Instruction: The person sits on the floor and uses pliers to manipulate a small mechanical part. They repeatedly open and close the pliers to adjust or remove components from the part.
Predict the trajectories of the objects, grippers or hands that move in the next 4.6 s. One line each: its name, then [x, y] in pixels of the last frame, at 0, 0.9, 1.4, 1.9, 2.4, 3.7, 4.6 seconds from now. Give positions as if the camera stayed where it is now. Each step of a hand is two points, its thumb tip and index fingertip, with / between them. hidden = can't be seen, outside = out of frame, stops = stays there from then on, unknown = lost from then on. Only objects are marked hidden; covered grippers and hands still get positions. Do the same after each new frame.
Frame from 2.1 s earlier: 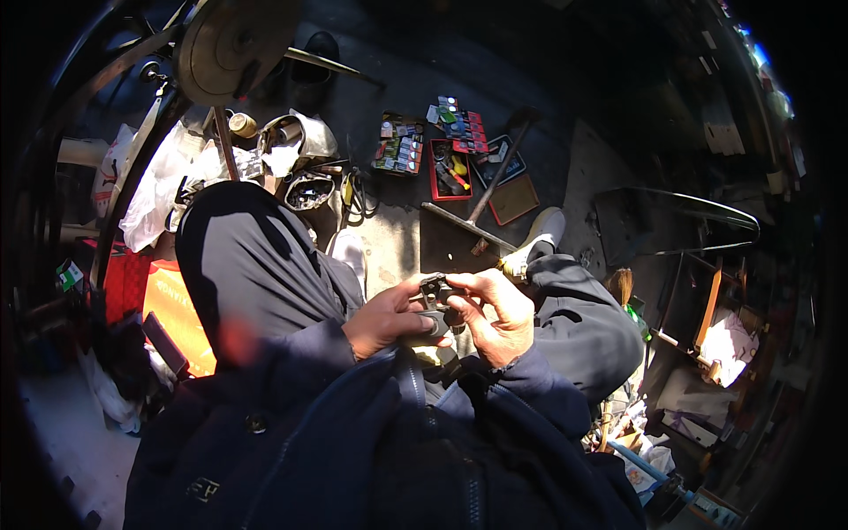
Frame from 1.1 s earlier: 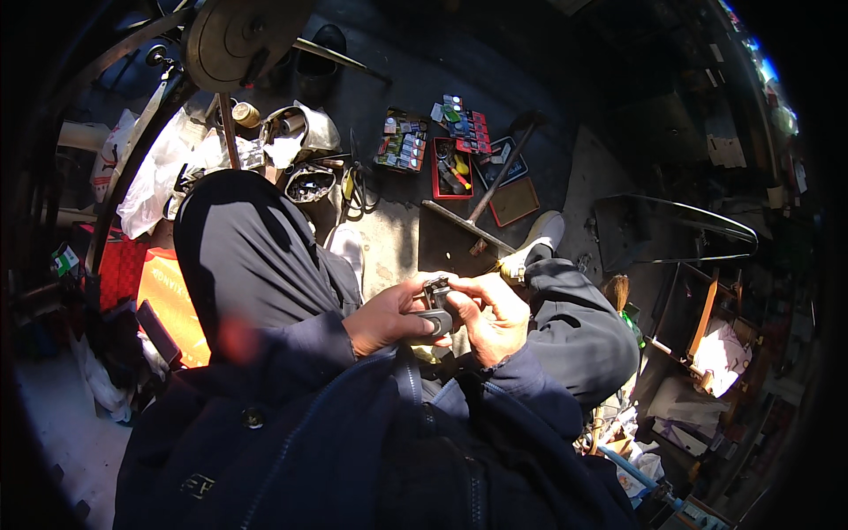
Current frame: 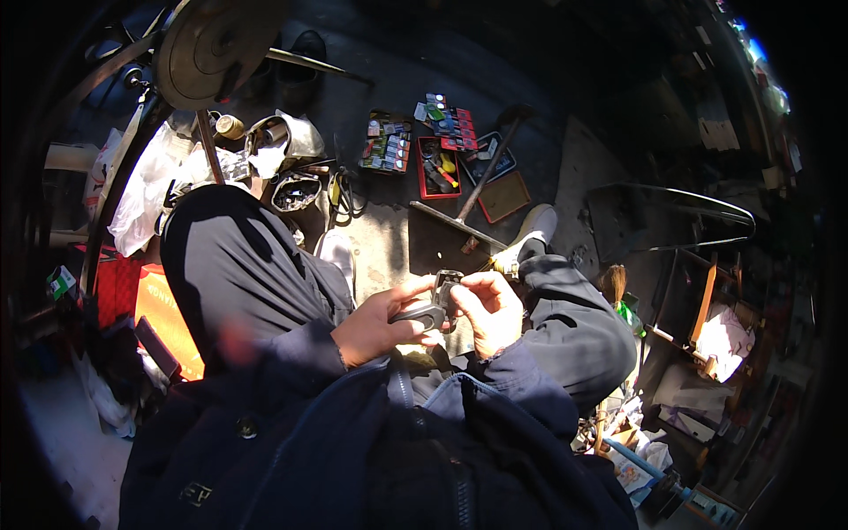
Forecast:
black car key fob: [440, 301] [433, 294] [434, 299] [434, 300] [428, 296] [403, 304] [413, 304]
left hand: [422, 333]/[439, 284] [416, 324]/[426, 284] [418, 329]/[429, 286] [414, 330]/[428, 284] [411, 327]/[425, 285] [403, 325]/[412, 285] [393, 286]/[404, 284]
right hand: [454, 293]/[463, 283] [451, 285]/[458, 275] [449, 291]/[454, 280] [444, 293]/[453, 272] [441, 296]/[437, 293] [424, 303]/[410, 303] [426, 304]/[421, 278]

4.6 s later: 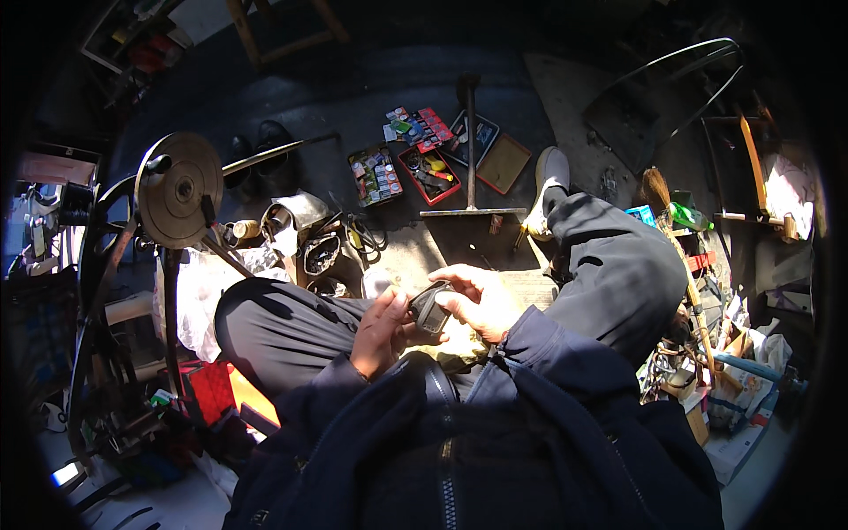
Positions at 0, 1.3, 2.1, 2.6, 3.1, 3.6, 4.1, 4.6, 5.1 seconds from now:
black car key fob: [431, 307] [434, 283] [440, 278] [444, 275] [443, 279] [444, 280] [441, 288] [434, 298] [432, 296]
left hand: [405, 300]/[420, 293] [417, 273]/[436, 254] [430, 288]/[444, 251] [432, 287]/[448, 252] [429, 288]/[452, 253] [431, 286]/[451, 253] [423, 275]/[445, 250] [425, 276]/[452, 260] [426, 272]/[452, 279]
right hand: [440, 303]/[429, 281] [441, 299]/[438, 262] [445, 293]/[446, 261] [441, 295]/[452, 261] [432, 302]/[450, 267] [435, 300]/[447, 263] [448, 321]/[440, 263] [438, 319]/[422, 274] [434, 318]/[426, 269]

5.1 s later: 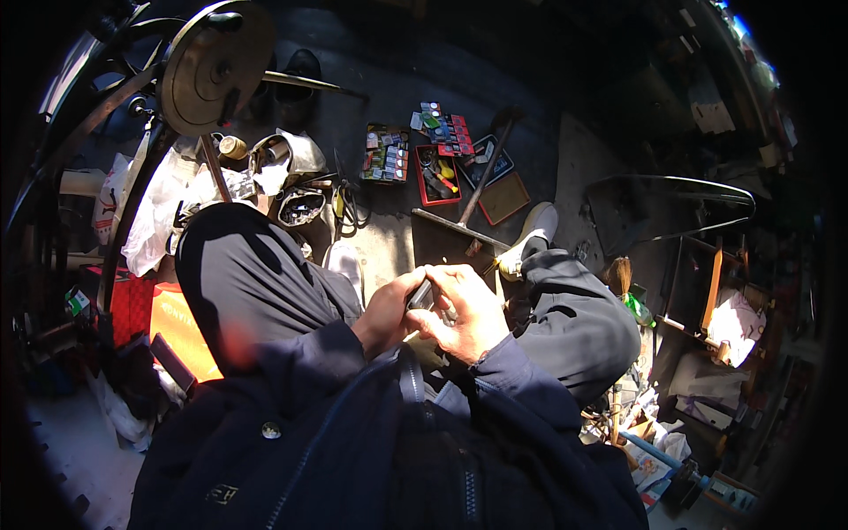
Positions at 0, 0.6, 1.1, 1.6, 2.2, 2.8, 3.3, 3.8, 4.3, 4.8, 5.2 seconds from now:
black car key fob: [420, 295] [420, 292] [417, 296] [423, 290] [442, 286] [452, 287] [437, 290] [432, 292] [419, 299] [416, 283] [423, 295]
left hand: [418, 270]/[441, 286] [416, 268]/[434, 291] [411, 265]/[440, 297] [407, 255]/[436, 296] [441, 322]/[453, 298] [443, 316]/[455, 267] [442, 312]/[455, 270] [424, 288]/[451, 273] [404, 262]/[437, 273] [432, 291]/[434, 257] [445, 310]/[443, 248]
right hand: [418, 318]/[429, 269] [413, 317]/[429, 269] [424, 294]/[434, 282] [430, 286]/[430, 255] [439, 283]/[451, 269] [451, 283]/[456, 264] [445, 285]/[465, 291] [437, 285]/[450, 287] [420, 287]/[431, 288] [418, 295]/[441, 261] [432, 301]/[452, 260]

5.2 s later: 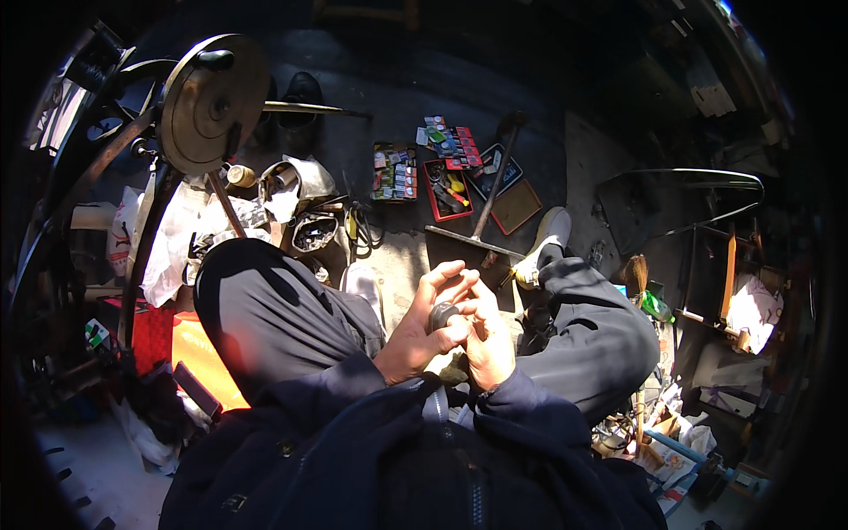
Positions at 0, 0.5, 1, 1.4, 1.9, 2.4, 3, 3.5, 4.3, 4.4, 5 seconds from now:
black car key fob: [441, 317] [452, 330] [455, 326] [457, 331] [448, 331] stops
left hand: [464, 331]/[458, 268] [474, 351]/[475, 288] [458, 335]/[477, 308] [454, 339]/[476, 319] [449, 336]/[467, 316] [441, 328]/[452, 297] [442, 331]/[452, 300] [431, 332]/[441, 309] [428, 332]/[423, 304] stops
right hand: [450, 322]/[468, 278] [461, 335]/[467, 298] [461, 337]/[456, 308] [457, 350]/[461, 320] [454, 345]/[450, 320] [456, 336]/[444, 319] [453, 338]/[440, 321] [447, 344]/[441, 322] [447, 342]/[443, 313] stops

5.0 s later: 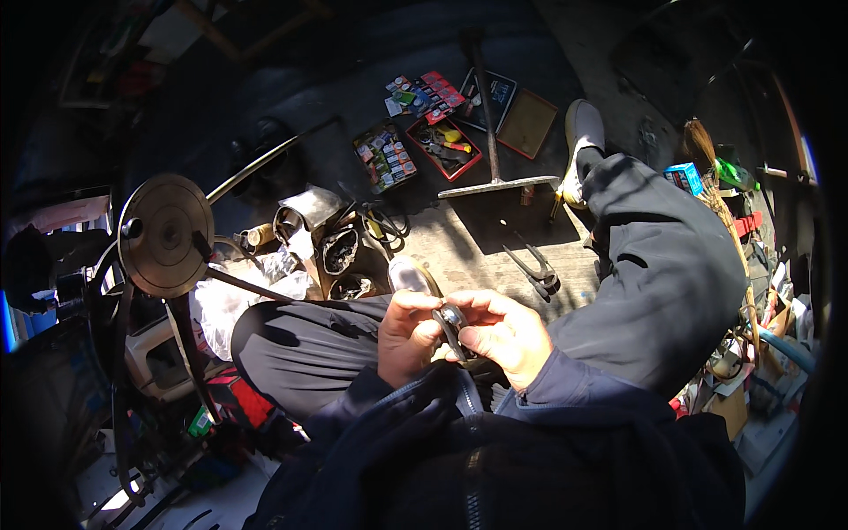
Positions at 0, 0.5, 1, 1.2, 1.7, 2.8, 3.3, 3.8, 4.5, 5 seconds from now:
black car key fob: [450, 325] [452, 326] [460, 331] [461, 331] [463, 324] [466, 315] [462, 313] [464, 315] [481, 309] [478, 306]
left hand: [435, 330]/[430, 304] [438, 331]/[431, 304] [447, 337]/[438, 312] [447, 337]/[441, 314] [451, 332]/[447, 304] [453, 320]/[450, 292] [447, 324]/[446, 294] [449, 327]/[445, 298] [449, 303]/[465, 283] [488, 353]/[470, 275]
right hand: [461, 336]/[450, 302] [463, 348]/[461, 303] [475, 348]/[473, 305] [475, 346]/[472, 306] [471, 344]/[470, 303] [461, 335]/[459, 299] [456, 336]/[459, 282] [463, 334]/[461, 283] [488, 292]/[467, 267] [486, 293]/[471, 256]

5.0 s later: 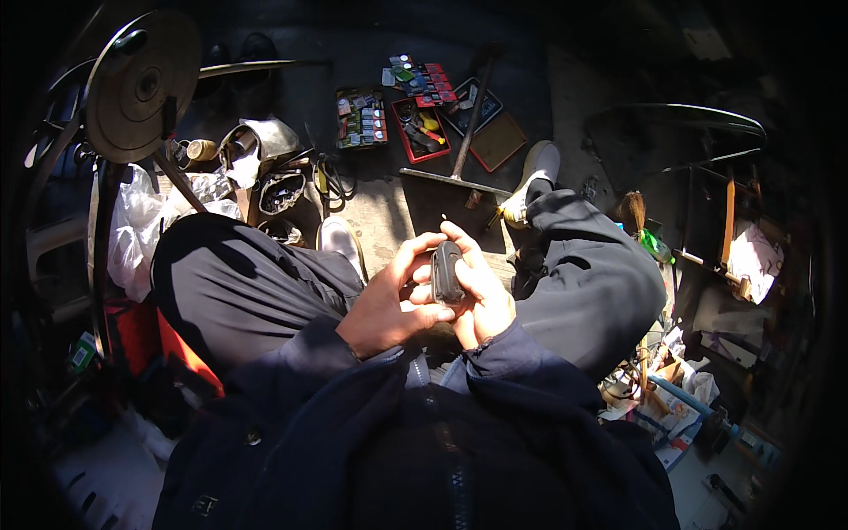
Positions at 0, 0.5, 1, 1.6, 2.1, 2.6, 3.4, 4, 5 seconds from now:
black car key fob: [447, 272] [448, 279] [453, 284] [450, 287] [452, 290] [453, 291] [450, 286] stops
right hand: [465, 259]/[443, 226] [463, 266]/[446, 234] [469, 270]/[451, 239] [450, 292]/[455, 246] [458, 293]/[458, 256] [460, 291]/[458, 254] [456, 281]/[448, 258] [461, 275]/[448, 260] [450, 277]/[442, 262]

